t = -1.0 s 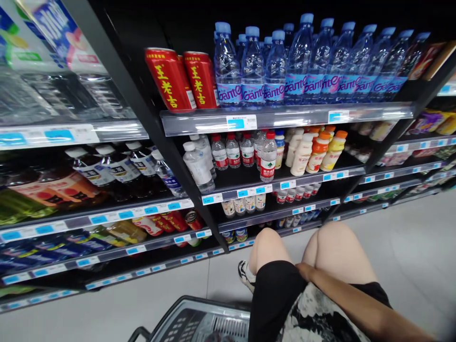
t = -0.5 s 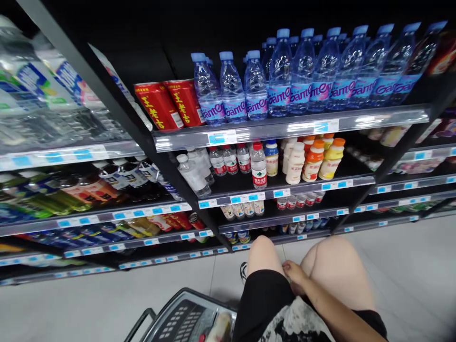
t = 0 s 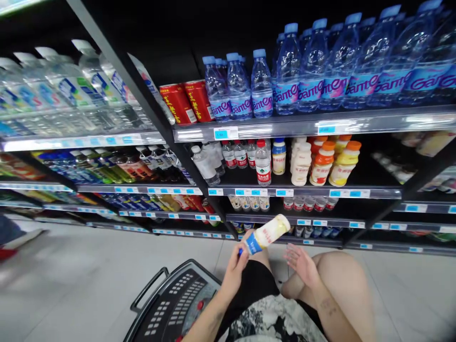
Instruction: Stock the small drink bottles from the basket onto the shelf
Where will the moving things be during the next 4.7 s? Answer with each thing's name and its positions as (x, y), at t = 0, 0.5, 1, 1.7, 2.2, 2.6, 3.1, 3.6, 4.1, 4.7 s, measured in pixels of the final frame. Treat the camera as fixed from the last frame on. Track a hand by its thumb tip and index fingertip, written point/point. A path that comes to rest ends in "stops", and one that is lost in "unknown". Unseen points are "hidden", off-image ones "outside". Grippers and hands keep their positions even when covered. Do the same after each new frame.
white drink bottle with blue cap: (266, 235) (283, 252) (283, 249) (286, 168) stops
left hand: (247, 249)/(247, 253) (270, 248)/(267, 238) (267, 233)/(266, 237) (291, 159)/(282, 160) unknown

